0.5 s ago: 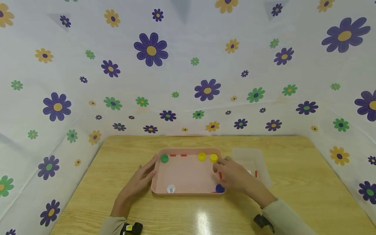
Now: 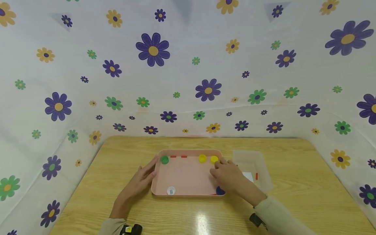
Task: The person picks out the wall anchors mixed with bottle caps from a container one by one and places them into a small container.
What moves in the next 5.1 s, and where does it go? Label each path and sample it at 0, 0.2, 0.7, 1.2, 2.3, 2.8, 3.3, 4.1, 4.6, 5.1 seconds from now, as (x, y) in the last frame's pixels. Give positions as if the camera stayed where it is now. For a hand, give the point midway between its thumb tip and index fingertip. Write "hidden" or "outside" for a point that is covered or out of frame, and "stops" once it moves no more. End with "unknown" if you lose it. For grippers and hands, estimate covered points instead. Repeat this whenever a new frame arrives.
red wall anchor: hidden hidden hidden hidden (224, 167) (236, 164) (246, 161) (254, 161) (247, 170) (247, 170)
right hand: (215, 175) (216, 176) (215, 175) (216, 174) (223, 166) (234, 165) (246, 161) (253, 161) stops

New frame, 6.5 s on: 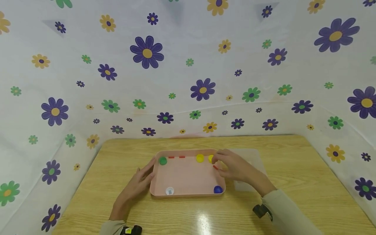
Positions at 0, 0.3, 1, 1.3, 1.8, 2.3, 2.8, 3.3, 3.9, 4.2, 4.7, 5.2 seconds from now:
red wall anchor: (216, 168) (216, 168) hidden hidden hidden hidden hidden hidden (213, 164) (221, 162) (237, 159) (249, 156)
right hand: (216, 166) (214, 167) (212, 169) (213, 168) (212, 167) (211, 168) (208, 166) (208, 165) (214, 164) (221, 163) (237, 160) (248, 156)

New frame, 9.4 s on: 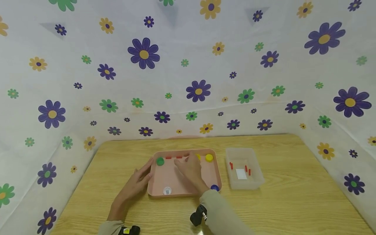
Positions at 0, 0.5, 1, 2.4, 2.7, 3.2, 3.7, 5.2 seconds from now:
right hand: (181, 157) (179, 156) (180, 154) (172, 161) (174, 161) (182, 155) (176, 156) (178, 161)

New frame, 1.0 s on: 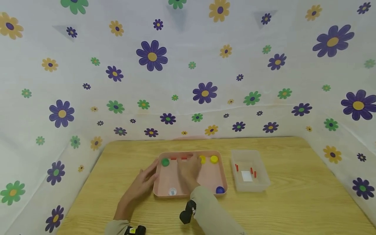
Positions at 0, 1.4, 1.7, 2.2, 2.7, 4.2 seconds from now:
right hand: (185, 155) (178, 162) (179, 162) (187, 157) (182, 158) (184, 162)

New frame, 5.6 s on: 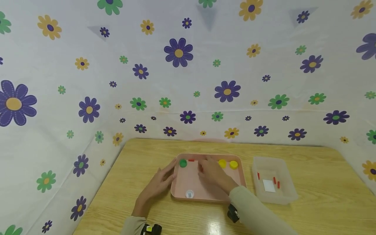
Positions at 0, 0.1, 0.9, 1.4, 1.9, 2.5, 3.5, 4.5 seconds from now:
red wall anchor: (200, 164) (200, 165) (201, 164) (204, 166) (208, 168) (212, 169) (252, 162) (269, 167)
right hand: (199, 169) (199, 167) (201, 167) (205, 167) (208, 168) (213, 170) (251, 162) (267, 166)

